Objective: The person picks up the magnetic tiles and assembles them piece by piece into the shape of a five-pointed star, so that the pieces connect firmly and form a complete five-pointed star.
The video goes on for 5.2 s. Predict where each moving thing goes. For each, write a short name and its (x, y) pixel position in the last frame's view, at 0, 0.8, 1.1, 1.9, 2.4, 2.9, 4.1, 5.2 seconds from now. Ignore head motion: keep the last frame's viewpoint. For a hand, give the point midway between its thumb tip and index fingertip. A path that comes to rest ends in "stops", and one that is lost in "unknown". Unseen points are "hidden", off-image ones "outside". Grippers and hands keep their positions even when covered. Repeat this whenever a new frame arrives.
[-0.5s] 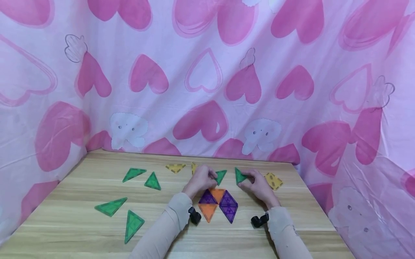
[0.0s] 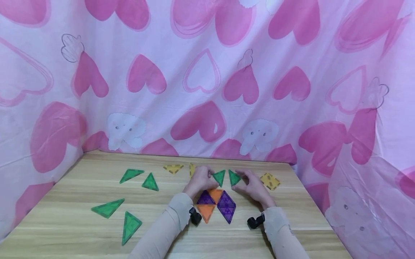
green triangular magnetic tile: (219, 177) (223, 177) (225, 177) stops
yellow triangular magnetic tile: (173, 168) (173, 168) (173, 168) (173, 168) (173, 168) (175, 169) (176, 168) (182, 178)
left hand: (217, 180) (222, 181) (221, 181) (201, 173) (174, 170) (174, 173) (175, 176) (177, 183)
right hand: (235, 180) (232, 181) (232, 181) (236, 178) (236, 178) (235, 171) (196, 170) (200, 177)

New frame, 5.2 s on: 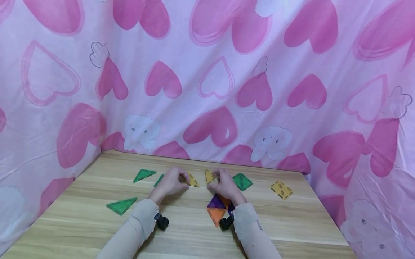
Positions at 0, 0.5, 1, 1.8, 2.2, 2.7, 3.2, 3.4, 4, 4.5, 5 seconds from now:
yellow triangular magnetic tile: (193, 181) (193, 181) (196, 180) (202, 177) stops
left hand: (188, 185) (189, 183) (193, 183) (194, 183) (189, 175) (173, 170) (150, 171) (146, 176) (143, 182) stops
right hand: (210, 181) (207, 182) (204, 184) (209, 181) (209, 181) (209, 180) (209, 181) (209, 181) (205, 169) (179, 174) (164, 183)

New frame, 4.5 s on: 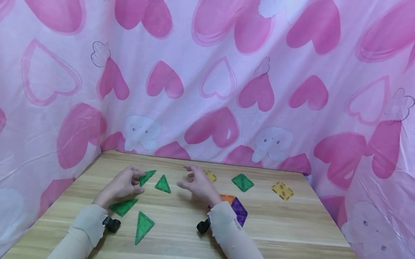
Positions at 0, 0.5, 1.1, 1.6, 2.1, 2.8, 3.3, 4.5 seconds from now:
green triangular magnetic tile: (147, 177) (148, 177) (147, 178) (147, 178) (147, 178) (149, 180) (150, 183) (155, 184)
green triangular magnetic tile: (163, 185) (163, 185) (165, 184) (170, 183) (174, 183) (172, 185) (169, 184) (164, 184)
left hand: (143, 184) (143, 183) (142, 183) (142, 183) (143, 183) (144, 184) (149, 186) (153, 187)
right hand: (180, 175) (165, 183) (166, 190) (172, 189) (174, 182) (175, 187) (168, 187) (166, 186)

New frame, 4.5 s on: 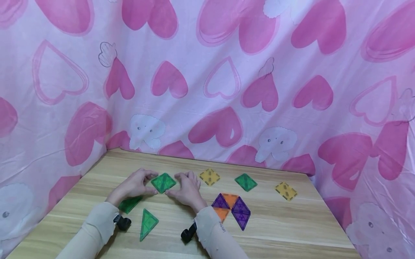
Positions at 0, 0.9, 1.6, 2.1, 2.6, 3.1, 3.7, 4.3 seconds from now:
green triangular magnetic tile: (129, 205) (129, 205) (129, 205) (129, 205) (130, 203) (130, 206) (132, 205) (136, 210)
green triangular magnetic tile: (148, 223) (148, 223) (148, 223) (147, 222) (148, 222) (154, 211) (153, 209) (148, 209)
left hand: (157, 185) (156, 184) (155, 180) (137, 191) (133, 207) (129, 211) (135, 210) (139, 214)
right hand: (170, 185) (173, 185) (155, 208) (151, 215) (145, 222) (151, 213) (151, 211) (145, 213)

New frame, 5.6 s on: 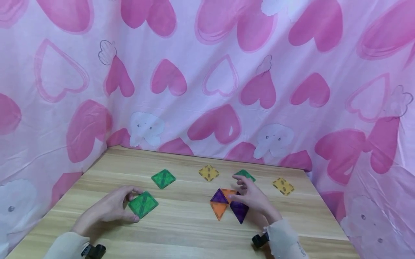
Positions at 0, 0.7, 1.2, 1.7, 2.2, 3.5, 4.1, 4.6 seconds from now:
purple and orange magnetic tile assembly: (229, 203) (229, 203) (227, 202) (223, 203) (222, 202) stops
left hand: (139, 208) (159, 189) (203, 198) (210, 203) (211, 201) (215, 199) (219, 198) (219, 200)
right hand: (230, 186) (228, 200) (225, 198) (229, 195) (234, 197) (233, 194) (226, 199) (224, 201)

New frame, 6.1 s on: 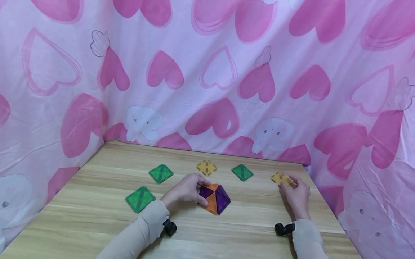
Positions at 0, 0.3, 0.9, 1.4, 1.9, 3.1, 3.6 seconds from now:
yellow square of magnetic tiles: (281, 179) (281, 180) (280, 185) (270, 189) (249, 194) (240, 196) (238, 194)
left hand: (210, 196) (210, 197) (208, 197) (209, 195) (226, 186) (231, 196) (232, 194)
right hand: (287, 180) (286, 184) (281, 187) (270, 190) (250, 193) (246, 197) (247, 193)

